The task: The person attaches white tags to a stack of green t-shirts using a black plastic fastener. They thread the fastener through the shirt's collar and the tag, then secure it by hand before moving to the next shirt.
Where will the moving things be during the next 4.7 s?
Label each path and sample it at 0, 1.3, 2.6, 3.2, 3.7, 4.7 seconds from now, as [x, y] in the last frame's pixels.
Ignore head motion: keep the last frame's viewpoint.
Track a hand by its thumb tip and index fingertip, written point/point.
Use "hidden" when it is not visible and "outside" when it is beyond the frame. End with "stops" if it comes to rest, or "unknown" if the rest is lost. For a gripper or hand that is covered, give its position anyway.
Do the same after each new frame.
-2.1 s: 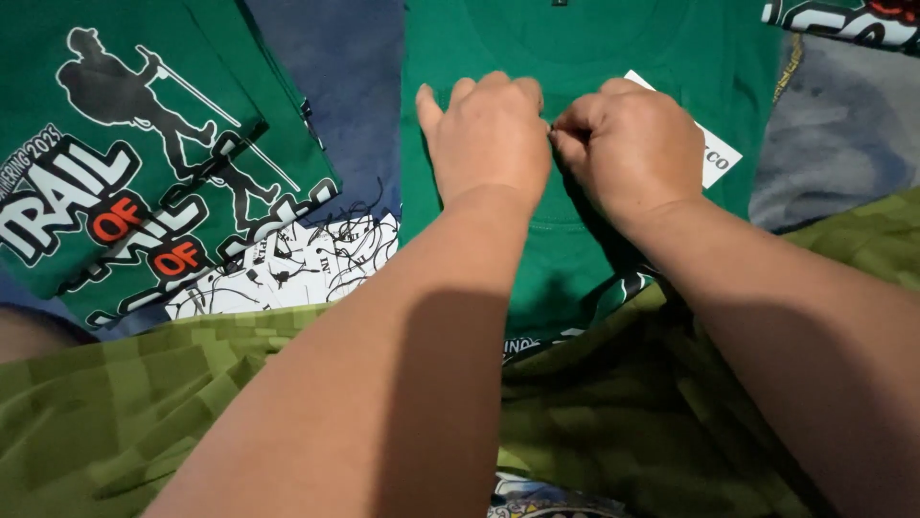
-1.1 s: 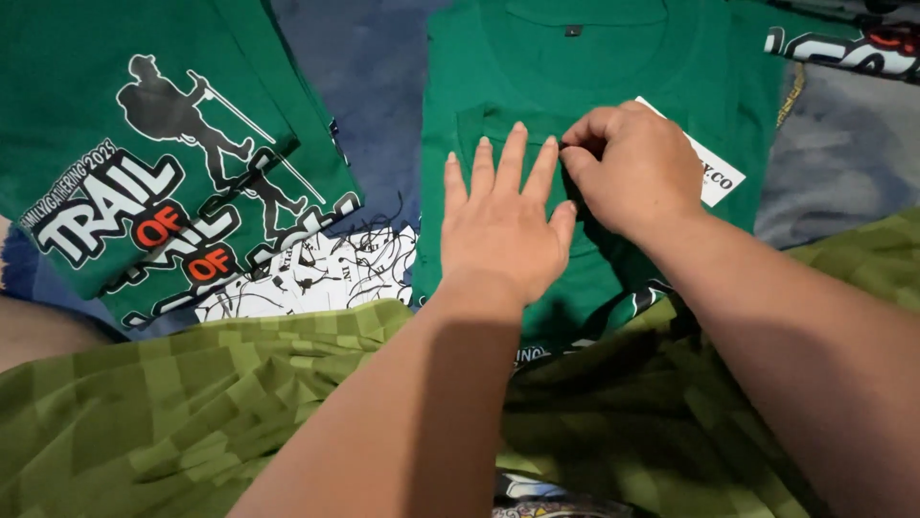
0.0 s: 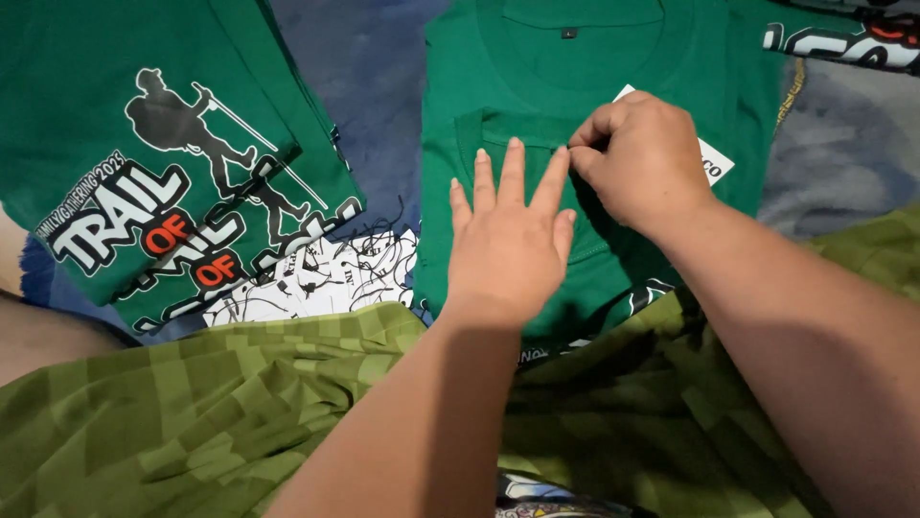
white hang tag with black cord: [700, 152] [698, 153] [691, 145] [688, 145] [694, 153] [686, 140]
left hand: [568, 217]/[557, 150] [573, 221]/[559, 163] [570, 215]/[547, 138] [571, 219]/[556, 148] [568, 219]/[549, 146] [536, 149]/[536, 165]
right hand: [586, 157]/[585, 149] [590, 162]/[590, 164] [581, 151]/[587, 156] [577, 147]/[581, 150] [579, 156]/[577, 149] [568, 147]/[565, 147]

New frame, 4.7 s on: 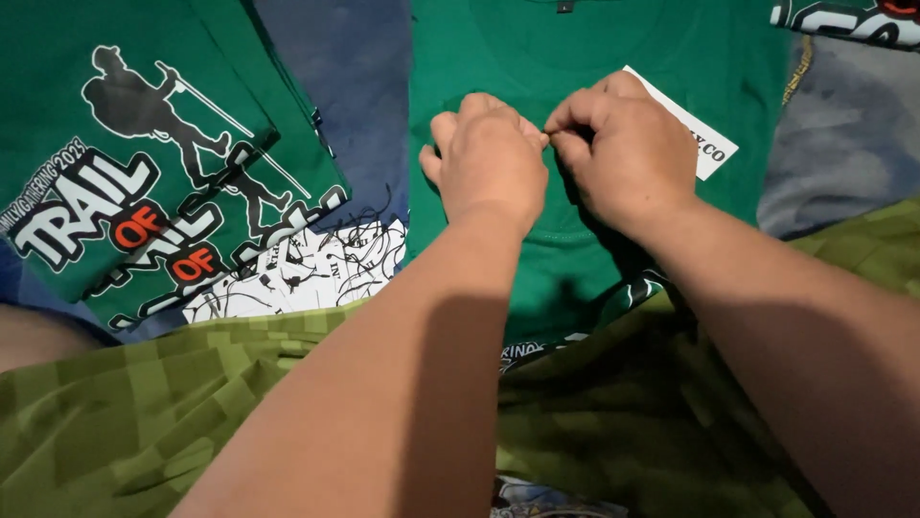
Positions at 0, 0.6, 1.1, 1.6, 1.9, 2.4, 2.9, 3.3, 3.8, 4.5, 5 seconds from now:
white hang tag with black cord: [687, 129] [685, 127] [682, 124] [678, 126] [678, 125] [684, 126] [659, 113] [642, 136] [635, 140] [534, 208] [525, 192]
left hand: [531, 138]/[531, 154] [534, 130]/[539, 152] [536, 138]/[546, 149] [536, 121]/[538, 147] [543, 120]/[545, 146] [495, 96]/[509, 101] [450, 89]/[469, 84] [481, 178]/[480, 190] [502, 183]/[509, 173] [458, 187]/[470, 192] [435, 205]/[442, 206]
right hand: [564, 136]/[561, 136] [574, 132]/[567, 136] [568, 128]/[565, 132] [571, 131]/[568, 133] [571, 126]/[570, 131] [576, 134]/[576, 133] [661, 139]/[673, 91] [657, 148]/[656, 132] [631, 152]/[640, 129] [629, 149]/[602, 134] [584, 152]/[574, 99]

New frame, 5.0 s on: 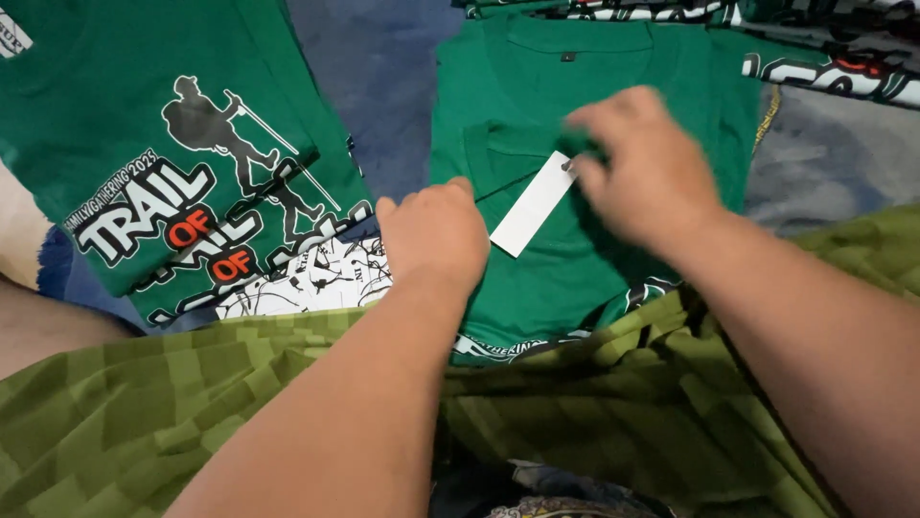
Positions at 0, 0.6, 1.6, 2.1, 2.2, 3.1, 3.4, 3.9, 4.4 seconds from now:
white hang tag with black cord: [533, 204] [605, 167] [592, 226] [583, 202] [584, 198] [549, 177] [547, 174] [571, 191] [572, 186]
left hand: [452, 215]/[458, 217] [439, 215]/[455, 225] [558, 259]/[567, 273] [569, 271]/[569, 279] [570, 273]/[572, 282] [527, 230]/[527, 234] [529, 213]/[526, 215] [532, 205]/[531, 160] [489, 171]/[509, 115]
right hand: [586, 167]/[577, 121] [614, 188]/[589, 177] [585, 202]/[592, 214] [579, 191]/[577, 191] [591, 192]/[583, 184] [570, 163]/[593, 159] [558, 185]/[574, 173] [610, 193]/[586, 193] [642, 172]/[599, 114]

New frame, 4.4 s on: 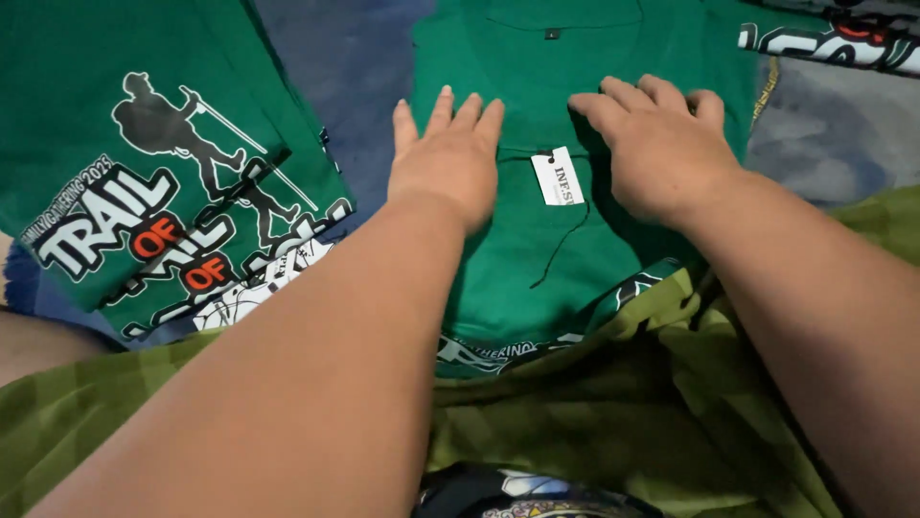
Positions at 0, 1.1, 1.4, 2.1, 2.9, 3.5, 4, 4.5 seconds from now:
green printed t-shirt: [553, 259] [556, 231] [533, 231] [243, 170] [131, 101] [111, 104] stops
white hang tag with black cord: [558, 177] [562, 172] [526, 162] [160, 34] outside stops
left hand: [470, 163]/[489, 103] [440, 203]/[443, 208] [418, 241]/[425, 210] [90, 157]/[72, 127] [84, 118]/outside [218, 209]/[122, 147] [320, 297]/[327, 297] [321, 258]/[325, 267]
right hand: [630, 161]/[584, 100] [672, 178]/[682, 169] [645, 205]/[628, 192] [254, 60]/[217, 15] [129, 71]/outside [286, 193]/[207, 104] [387, 286]/[385, 282] [337, 282]/[324, 253]

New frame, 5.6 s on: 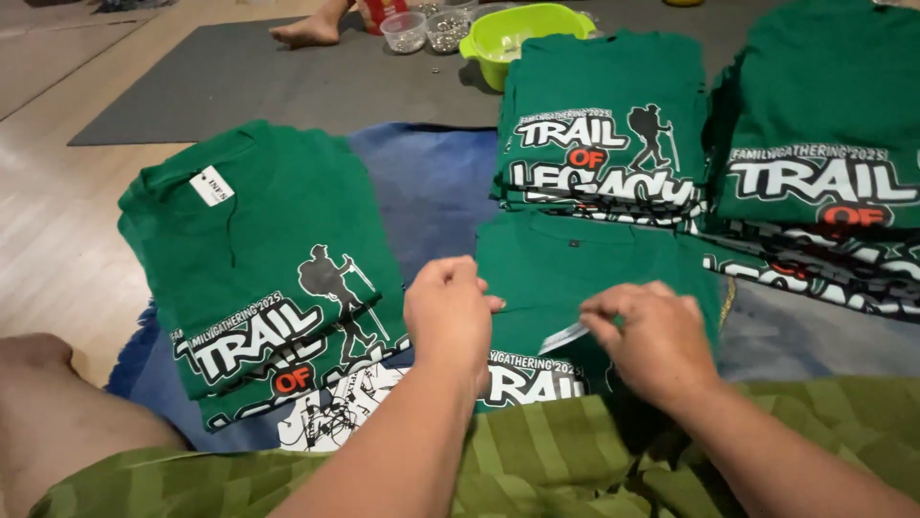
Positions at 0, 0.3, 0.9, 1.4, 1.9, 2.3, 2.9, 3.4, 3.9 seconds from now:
white hang tag with black cord: [566, 337] [619, 323] [641, 320] [659, 318] hidden hidden hidden hidden hidden
left hand: [464, 269]/[476, 266] [519, 322]/[524, 318] [551, 342]/[561, 354] [567, 428]/[582, 386] [542, 428]/[552, 381] [540, 409]/[573, 386] [556, 407]/[554, 414] [540, 420]/[549, 382] [527, 357]/[539, 359]
right hand: [589, 321]/[584, 316] [620, 331]/[598, 285] [577, 351]/[574, 349] [633, 372]/[637, 376] [659, 331]/[668, 343] [648, 331]/[650, 345] [645, 332]/[646, 345] [641, 332]/[640, 344] [646, 323]/[645, 331]

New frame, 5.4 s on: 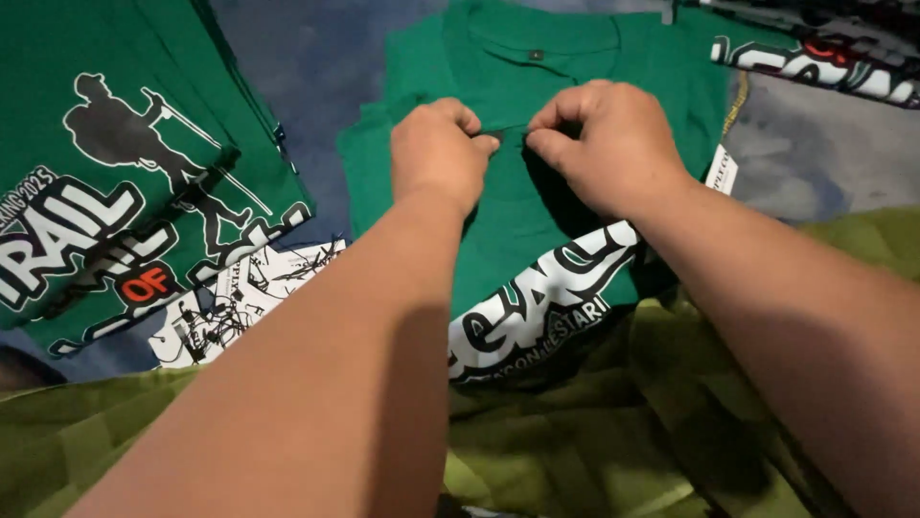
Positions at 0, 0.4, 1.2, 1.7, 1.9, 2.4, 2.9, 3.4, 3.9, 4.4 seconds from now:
green printed t-shirt: [525, 230] [510, 232] [507, 239] stops
right hand: [545, 143]/[540, 139] [529, 141]/[526, 131] [523, 139]/[519, 132] [523, 132]/[520, 128] stops

